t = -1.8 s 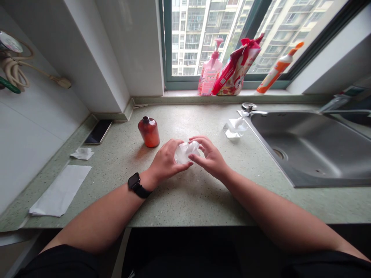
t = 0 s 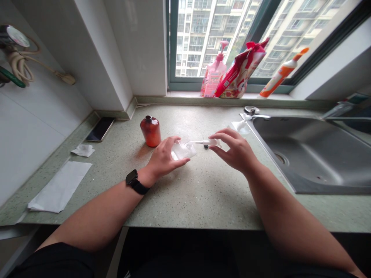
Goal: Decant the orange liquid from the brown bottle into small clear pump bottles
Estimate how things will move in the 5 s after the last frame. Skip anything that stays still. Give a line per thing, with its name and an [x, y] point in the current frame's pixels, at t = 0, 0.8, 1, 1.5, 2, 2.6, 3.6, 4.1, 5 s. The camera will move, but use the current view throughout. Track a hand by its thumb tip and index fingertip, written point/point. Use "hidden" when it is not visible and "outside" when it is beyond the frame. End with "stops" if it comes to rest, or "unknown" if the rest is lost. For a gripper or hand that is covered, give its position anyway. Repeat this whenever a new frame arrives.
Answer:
clear square plastic bottle: [181, 151] [182, 151] [182, 151] [182, 151] [182, 150] [190, 152] [200, 139] [205, 133] [207, 136]
white pump head with tube: [213, 143] [224, 136] [228, 140] [225, 144] [222, 147] [225, 147] stops
amber brown bottle: [151, 131] [151, 131] [151, 131] [151, 131] [151, 131] [151, 131] [152, 131] [175, 144] [179, 146]
left hand: [189, 160]/[181, 141] [189, 160]/[181, 142] [188, 159]/[181, 142] [188, 160]/[181, 141] [187, 158]/[179, 141] [193, 165]/[185, 141] [161, 133]/[145, 120] [181, 148]/[174, 131] [189, 159]/[180, 135]
right hand: [210, 146]/[208, 141] [219, 139]/[218, 134] [222, 143]/[220, 140] [223, 145]/[222, 143] [218, 149]/[219, 141] [192, 168]/[189, 144] [198, 151]/[200, 137] [202, 146]/[208, 130] [205, 146]/[212, 125]

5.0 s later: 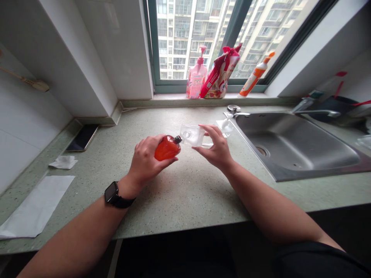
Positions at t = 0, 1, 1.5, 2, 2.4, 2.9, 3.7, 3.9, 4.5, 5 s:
right hand: [193, 146]/[197, 126] [200, 144]/[198, 124] [201, 143]/[199, 124] [202, 143]/[199, 124] [203, 142]/[200, 124] [205, 142]/[201, 124] stops

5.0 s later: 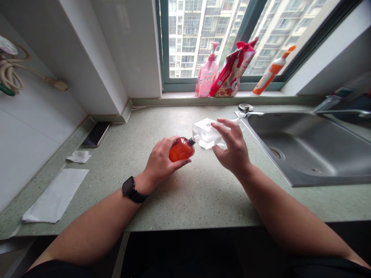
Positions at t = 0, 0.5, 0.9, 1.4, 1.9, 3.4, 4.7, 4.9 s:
right hand: [217, 142]/[211, 123] [218, 142]/[211, 122] [218, 142]/[211, 122] [213, 143]/[211, 122] [203, 148]/[212, 122] [203, 149]/[220, 119] stops

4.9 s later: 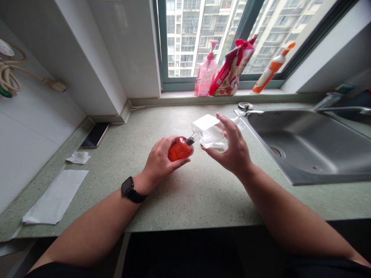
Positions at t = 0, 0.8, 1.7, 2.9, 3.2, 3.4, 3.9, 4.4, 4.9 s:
clear square plastic bottle: [209, 130] [209, 130] [209, 129] [208, 129] [206, 129] [206, 129] [207, 128] [203, 126] [201, 126]

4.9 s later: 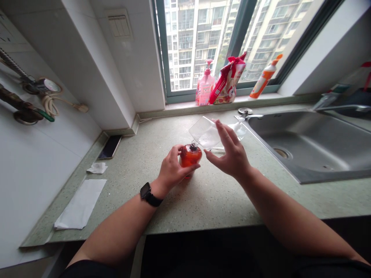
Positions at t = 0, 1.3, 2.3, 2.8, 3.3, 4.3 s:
clear square plastic bottle: [206, 134] [203, 135] [203, 136] [202, 136] [201, 137] [196, 139]
right hand: [206, 149]/[219, 122] [207, 150]/[214, 123] [208, 151]/[213, 126] [209, 151]/[210, 127] [209, 151]/[207, 129] [206, 153]/[199, 134]

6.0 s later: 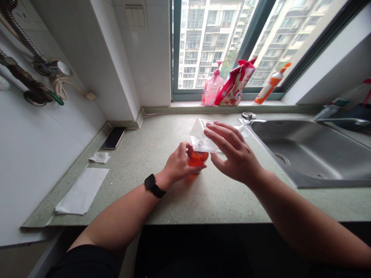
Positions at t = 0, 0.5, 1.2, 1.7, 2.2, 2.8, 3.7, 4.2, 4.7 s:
clear square plastic bottle: [204, 137] [203, 137] [202, 137] [203, 137] [209, 136] [204, 137] [207, 136] [211, 134] [213, 134]
amber brown bottle: [197, 160] [197, 160] [197, 160] [197, 160] [197, 159] [197, 159] [196, 158] [196, 157] [177, 142]
left hand: [207, 169]/[191, 150] [207, 168]/[191, 149] [207, 169]/[191, 150] [208, 169]/[191, 150] [207, 170]/[191, 149] [205, 168]/[191, 149] [206, 168]/[191, 150] [205, 168]/[191, 148] [184, 143]/[170, 131]
right hand: [215, 149]/[207, 133] [215, 149]/[203, 133] [214, 149]/[200, 134] [215, 149]/[202, 134] [213, 151]/[220, 126] [215, 150]/[205, 131] [215, 149]/[214, 122] [212, 150]/[220, 122] [215, 144]/[221, 126]

